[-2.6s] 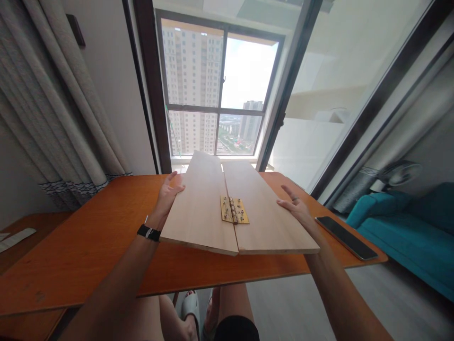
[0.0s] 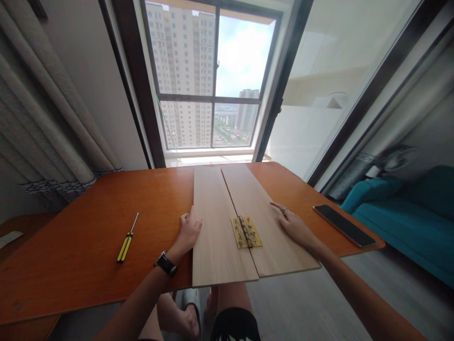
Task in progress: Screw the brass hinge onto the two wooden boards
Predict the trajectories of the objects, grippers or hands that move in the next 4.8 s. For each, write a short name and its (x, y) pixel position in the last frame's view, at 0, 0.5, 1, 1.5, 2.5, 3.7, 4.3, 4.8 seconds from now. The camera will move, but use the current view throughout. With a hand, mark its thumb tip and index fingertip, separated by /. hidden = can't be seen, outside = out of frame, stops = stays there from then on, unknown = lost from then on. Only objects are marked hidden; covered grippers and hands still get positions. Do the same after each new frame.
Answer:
two wooden boards joined by a brass hinge: (239, 220) (239, 220) (238, 217) (254, 203) (263, 204) stops
left hand: (199, 219)/(195, 206) (205, 225)/(199, 209) (213, 223)/(210, 213) (235, 209)/(231, 201) (243, 211)/(240, 203) (183, 214)/(188, 211) stops
right hand: (278, 217)/(270, 204) (276, 218)/(266, 211) (266, 221)/(261, 210) (279, 204)/(273, 196) (286, 205)/(280, 199) (189, 216)/(184, 214) (196, 218)/(190, 218) (196, 221)/(190, 219)

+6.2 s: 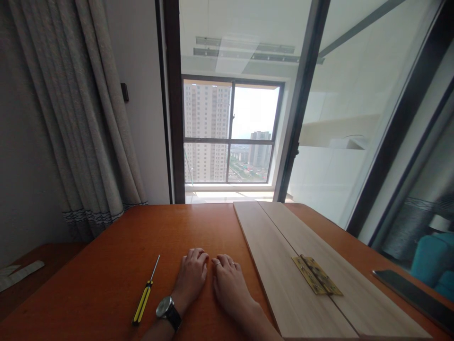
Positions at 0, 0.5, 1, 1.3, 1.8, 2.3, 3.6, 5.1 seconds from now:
yellow and black screwdriver: (147, 291) (147, 291) (147, 291) (159, 286) (255, 266) hidden (353, 265) (353, 265)
left hand: (203, 265)/(209, 260) (204, 265)/(210, 260) (135, 273)/(139, 267) (165, 270)/(165, 272) (237, 256)/(233, 248) (233, 270)/(237, 269) (214, 260)/(218, 254) (289, 285)/(278, 259)
right hand: (219, 276)/(211, 263) (213, 274)/(209, 263) (212, 277)/(208, 266) (195, 282)/(193, 272) (247, 257)/(246, 246) (330, 251)/(333, 248) (206, 267)/(201, 251) (306, 268)/(307, 256)

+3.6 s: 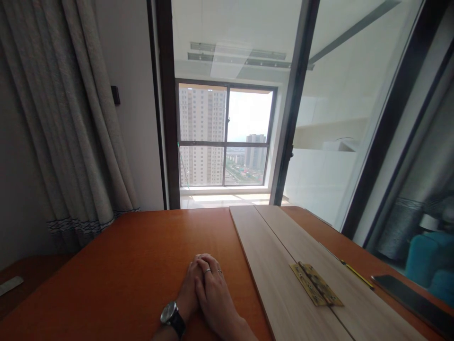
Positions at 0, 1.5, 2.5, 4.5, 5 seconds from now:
two wooden boards joined by a brass hinge: (298, 264) (293, 263) (238, 285) (228, 301) (237, 299)
left hand: (208, 270)/(213, 263) (287, 295)/(275, 267) (196, 316)/(204, 284) unknown
right hand: (200, 279)/(195, 261) (303, 275)/(304, 262) (250, 331)/(251, 285) outside outside

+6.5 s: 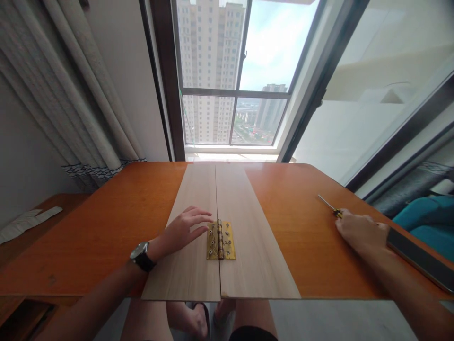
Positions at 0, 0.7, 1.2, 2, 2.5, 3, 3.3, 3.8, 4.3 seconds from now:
yellow and black screwdriver: (338, 214) (264, 189) (249, 206) (250, 210) (245, 211) (240, 209) (243, 206) (239, 202) (240, 203)
left hand: (208, 227)/(212, 224) (223, 214)/(227, 216) (224, 217)/(229, 220) (225, 217)/(228, 221) (225, 216)/(228, 221) (225, 215)/(229, 219) (239, 215)/(242, 223) stops
right hand: (330, 211)/(337, 221) (263, 172)/(262, 185) (249, 199)/(246, 205) (252, 205)/(248, 209) (243, 208)/(243, 212) (240, 208)/(238, 211) (240, 204)/(236, 209) (236, 202)/(233, 198) (241, 193)/(238, 196)

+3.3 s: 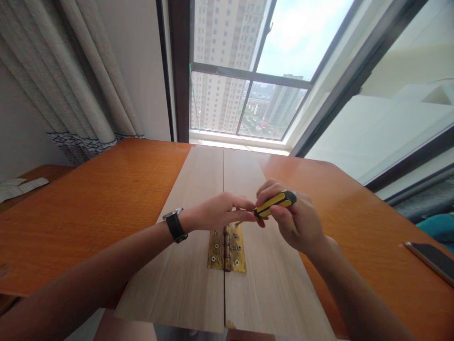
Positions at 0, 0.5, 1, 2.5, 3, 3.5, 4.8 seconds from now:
yellow and black screwdriver: (267, 207) (260, 200) (264, 203) (257, 197) (256, 196) (256, 199) (249, 202)
left hand: (256, 217)/(259, 227) (255, 218)/(252, 225) (257, 218)/(255, 227) (253, 222)/(243, 218) (254, 222)/(243, 217) (251, 222)/(245, 224) (256, 228)/(238, 222)
right hand: (270, 206)/(257, 210) (257, 200)/(254, 194) (276, 190)/(267, 193) (253, 196)/(252, 187) (247, 196)/(248, 185) (258, 198)/(248, 179) (241, 207)/(239, 206)

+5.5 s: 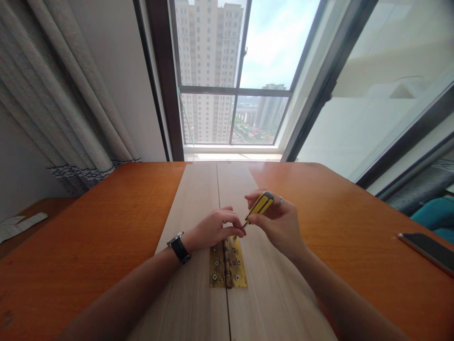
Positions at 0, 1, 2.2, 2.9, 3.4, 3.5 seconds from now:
yellow and black screwdriver: (255, 211) (246, 210) stops

